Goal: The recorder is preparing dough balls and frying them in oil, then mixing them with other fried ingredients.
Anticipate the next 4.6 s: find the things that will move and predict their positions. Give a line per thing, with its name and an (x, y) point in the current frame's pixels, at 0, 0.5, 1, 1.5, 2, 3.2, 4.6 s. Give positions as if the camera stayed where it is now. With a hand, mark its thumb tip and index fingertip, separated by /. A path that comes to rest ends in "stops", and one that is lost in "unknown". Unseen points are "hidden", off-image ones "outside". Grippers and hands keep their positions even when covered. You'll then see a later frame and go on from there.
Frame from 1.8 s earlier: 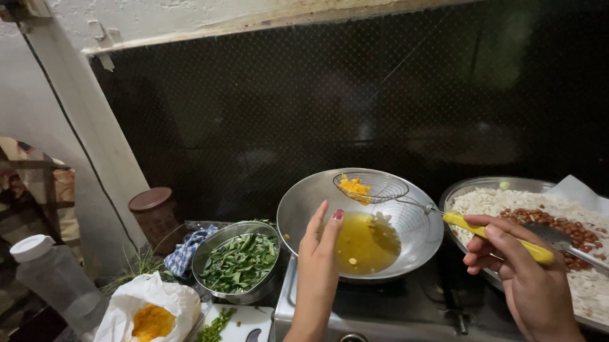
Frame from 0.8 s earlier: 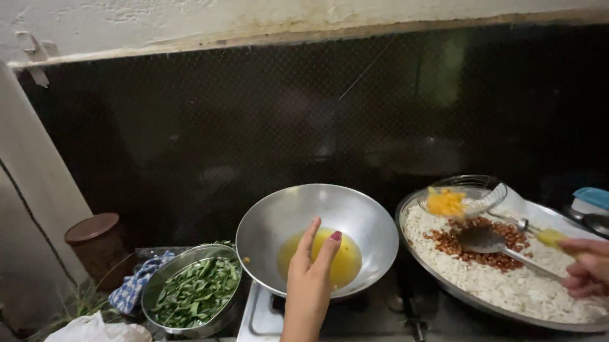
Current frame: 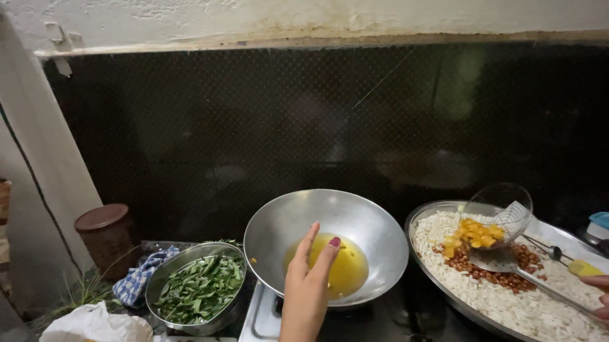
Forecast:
wire skimmer with yellow handle: (549, 251) (563, 264) (594, 240) outside (600, 250) (542, 253) hidden
scoop of fried yellow flakes: (475, 235) (481, 243) (510, 219) (501, 236) (475, 249) stops
left hand: (334, 240)/(317, 225) (328, 244)/(316, 229) (450, 206)/(425, 191) (461, 209)/(436, 195) (449, 210)/(423, 194) (400, 213)/(382, 196) (135, 282)/(152, 275)
right hand: (592, 299)/(574, 268) outside/(600, 290) outside outside outside (589, 330)/(543, 293) (146, 318)/(144, 307)

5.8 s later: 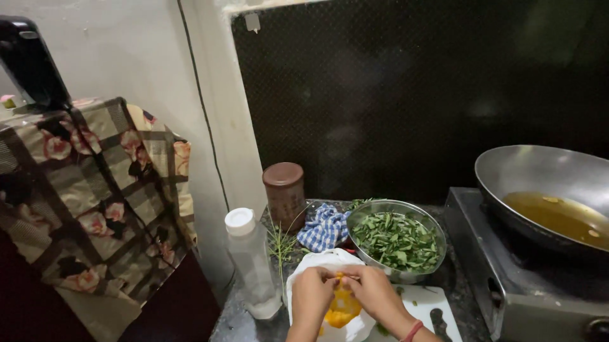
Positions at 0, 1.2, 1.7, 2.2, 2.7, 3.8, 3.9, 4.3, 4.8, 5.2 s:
handful of raw yellow flakes: (339, 280) (336, 279) (334, 275) (414, 203) (515, 181) (532, 178) (531, 178) (562, 172) (601, 179) outside
left hand: (337, 281)/(334, 279) (325, 270)/(333, 266) (319, 269)/(330, 261) (419, 200)/(421, 188) (537, 177)/(535, 174) (553, 172)/(548, 170) (552, 173)/(547, 171) (589, 168)/(581, 164) outside outside
right hand: (345, 279)/(340, 272) (345, 278)/(343, 268) (350, 268)/(351, 264) (444, 208)/(440, 200) (567, 188)/(564, 182) outside outside outside outside outside

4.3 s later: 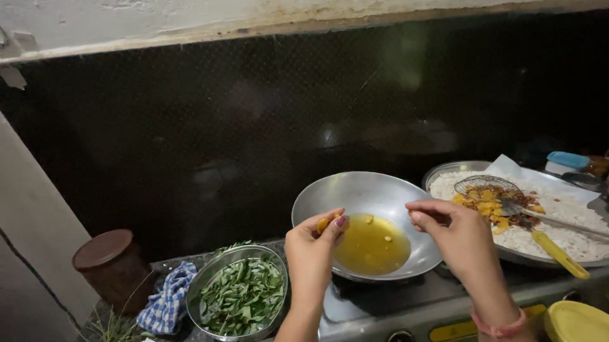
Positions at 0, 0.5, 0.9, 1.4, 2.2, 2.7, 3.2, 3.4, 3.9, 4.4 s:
handful of raw yellow flakes: (325, 223) (351, 226) (364, 226) stops
left hand: (340, 218)/(341, 211) (364, 215)/(360, 206) (377, 217)/(370, 207) (377, 218)/(372, 207) (379, 221)/(372, 208) (379, 220)/(371, 209) (379, 222)/(373, 207) (379, 222)/(373, 208) (381, 223)/(375, 209) (380, 223)/(375, 214)
right hand: (415, 216)/(412, 206) (446, 222)/(442, 216) (456, 216)/(450, 213) (451, 214)/(446, 211) (461, 216)/(457, 212) (463, 217)/(456, 211) (462, 218)/(457, 212) (462, 223)/(457, 218) (462, 221)/(457, 216) (459, 224)/(455, 218)

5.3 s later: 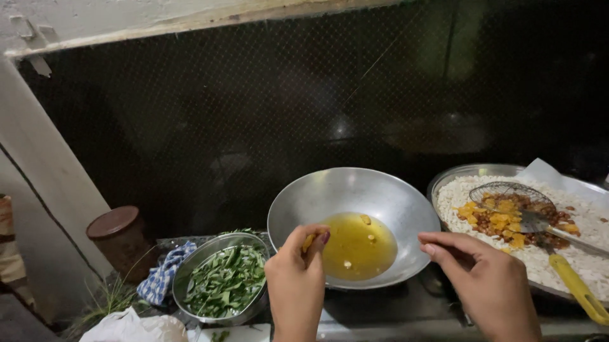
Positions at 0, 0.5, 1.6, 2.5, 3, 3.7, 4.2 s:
handful of raw yellow flakes: (309, 241) (310, 246) (311, 246) (266, 258) (276, 261) (332, 251) (358, 243)
left hand: (324, 236)/(321, 227) (324, 241)/(323, 234) (327, 242)/(325, 233) (279, 255)/(281, 245) (290, 260)/(292, 247) (350, 248)/(348, 239) (372, 242)/(372, 228)
right hand: (424, 244)/(426, 237) (433, 253)/(431, 243) (428, 253)/(427, 245) (373, 231)/(368, 222) (384, 251)/(380, 241) (388, 252)/(389, 225) (383, 249)/(371, 218)

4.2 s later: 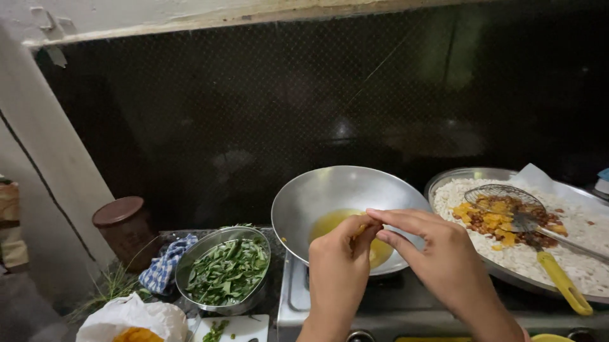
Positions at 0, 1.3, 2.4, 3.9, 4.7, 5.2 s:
handful of raw yellow flakes: (360, 231) (375, 240) hidden hidden (362, 251) (252, 275)
left hand: (373, 230)/(373, 217) (386, 238)/(385, 228) (385, 240)/(387, 230) (387, 243)/(390, 233) (374, 247)/(374, 236) (258, 268)/(250, 266)
right hand: (383, 237)/(372, 209) (392, 247)/(389, 222) (392, 247)/(390, 224) (394, 253)/(392, 227) (383, 253)/(379, 234) (266, 271)/(260, 258)

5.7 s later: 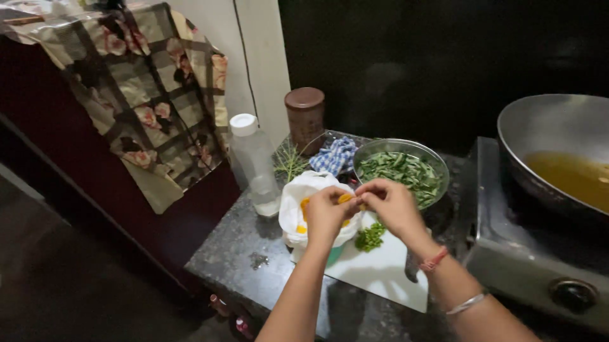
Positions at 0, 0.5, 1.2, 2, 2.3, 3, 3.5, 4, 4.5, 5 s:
handful of raw yellow flakes: (344, 199) (304, 228) hidden hidden hidden hidden (316, 237) (311, 235) (313, 234) (308, 238)
left hand: (358, 200)/(352, 199) (293, 213)/(309, 220) (301, 211)/(315, 221) (311, 217)/(316, 219) (312, 218)/(317, 220) (313, 218)/(315, 220) (307, 224)/(321, 223) (301, 226)/(310, 221) (300, 225)/(311, 219) (302, 227)/(309, 226)
right hand: (365, 195)/(360, 192) (327, 223)/(325, 217) (316, 234)/(319, 220) (317, 236)/(315, 217) (322, 239)/(318, 223) (329, 233)/(333, 223) (320, 224)/(318, 217) (313, 240)/(320, 229) (317, 223)/(317, 218) (320, 216)/(313, 209)

